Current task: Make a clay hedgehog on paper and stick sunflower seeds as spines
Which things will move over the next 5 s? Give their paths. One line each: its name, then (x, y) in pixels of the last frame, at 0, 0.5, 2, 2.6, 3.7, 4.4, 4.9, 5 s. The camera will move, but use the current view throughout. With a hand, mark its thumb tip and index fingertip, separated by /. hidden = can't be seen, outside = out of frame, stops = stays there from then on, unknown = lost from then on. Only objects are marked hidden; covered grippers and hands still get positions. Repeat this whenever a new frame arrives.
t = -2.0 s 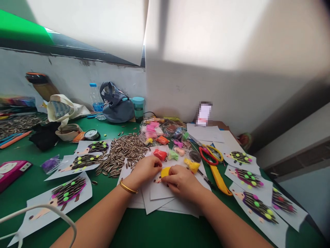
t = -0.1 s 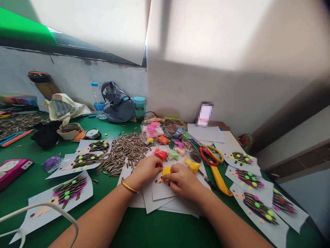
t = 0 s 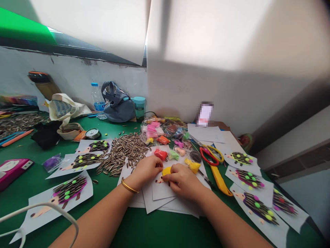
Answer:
right hand: (172, 181)/(162, 180) (172, 180)/(164, 180) (172, 177)/(162, 173) (175, 174)/(166, 170) (172, 179)/(163, 180) (173, 183)/(164, 184) stops

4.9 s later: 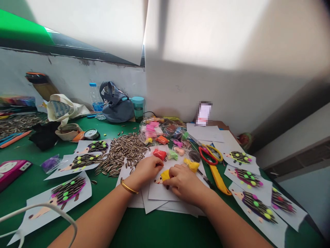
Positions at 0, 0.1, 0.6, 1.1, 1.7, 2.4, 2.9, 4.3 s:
white paper card with yellow clay hedgehog: (168, 181) (168, 180) (172, 172) (173, 169) (170, 159) (171, 165) (170, 166) (168, 176)
left hand: (161, 167)/(164, 167) (161, 167)/(164, 167) (162, 159)/(165, 159) (163, 156)/(166, 157) (163, 155)/(163, 156) (166, 158)/(163, 160) (165, 158)/(165, 161) (167, 159)/(169, 162)
right hand: (172, 183)/(163, 185) (172, 183)/(163, 184) (183, 159)/(180, 146) (185, 156)/(182, 154) (184, 158)/(176, 153) (177, 159)/(172, 156) (176, 160)/(171, 159) (171, 169)/(172, 174)

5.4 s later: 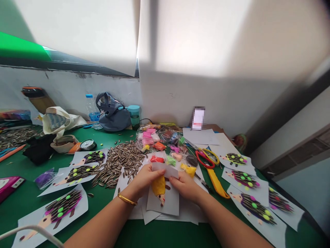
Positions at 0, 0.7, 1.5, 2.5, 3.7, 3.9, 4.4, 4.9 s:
white paper card with yellow clay hedgehog: (164, 188) (165, 183) (163, 184) (164, 183) (164, 183) (162, 183) (166, 177) (167, 174)
left hand: (168, 171)/(168, 172) (163, 165)/(163, 168) (168, 172)/(167, 171) (167, 170)/(168, 171) (166, 169)/(166, 168) (165, 166)/(166, 167) (162, 164)/(159, 166) (161, 159)/(163, 164)
right hand: (168, 179)/(170, 186) (169, 175)/(170, 179) (167, 175)/(167, 181) (168, 173)/(167, 179) (168, 174)/(167, 181) (168, 174)/(167, 182) (171, 168)/(167, 170) (173, 166)/(169, 167)

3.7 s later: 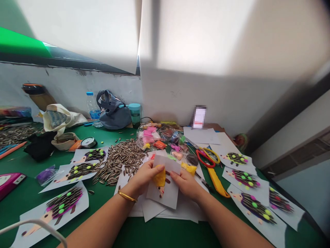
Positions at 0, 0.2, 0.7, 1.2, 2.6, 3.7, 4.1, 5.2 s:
white paper card with yellow clay hedgehog: (164, 181) (163, 181) (166, 176) (167, 172) (172, 167) (167, 175) (167, 176) (165, 182)
left hand: (167, 167)/(166, 167) (165, 164)/(166, 165) (163, 163)/(159, 165) (161, 158)/(164, 162) (165, 165)/(166, 171) (163, 163)/(165, 167) (162, 160)/(168, 165) (168, 170)/(170, 171)
right hand: (168, 172)/(167, 180) (168, 173)/(168, 180) (171, 166)/(168, 168) (173, 165)/(170, 165) (178, 161)/(174, 158) (172, 166)/(168, 167) (171, 167)/(167, 169) (168, 171)/(169, 178)

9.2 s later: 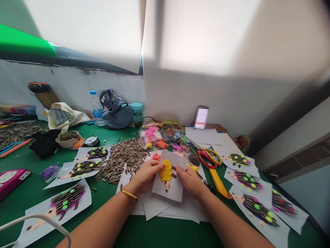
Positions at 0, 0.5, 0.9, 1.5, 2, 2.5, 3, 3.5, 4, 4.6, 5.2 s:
white paper card with yellow clay hedgehog: (170, 175) (168, 178) (169, 177) (173, 170) (173, 170) (173, 169) (174, 168) (172, 170) (170, 172) (165, 179) (169, 170)
left hand: (168, 164)/(168, 166) (166, 161)/(169, 165) (169, 167)/(171, 168) (167, 164)/(167, 170) (168, 166)/(171, 173) (169, 168)/(170, 173) (169, 170)/(169, 173) (171, 170)/(172, 174) (170, 169)/(172, 173) (168, 164)/(168, 168) (163, 159)/(163, 161)
right hand: (174, 166)/(170, 170) (171, 169)/(169, 174) (173, 167)/(170, 172) (178, 162)/(174, 162) (178, 162)/(175, 161) (179, 161)/(175, 160) (180, 161)/(176, 159) (177, 163)/(173, 162) (176, 164)/(171, 165) (171, 171)/(169, 175) (181, 160)/(176, 162)

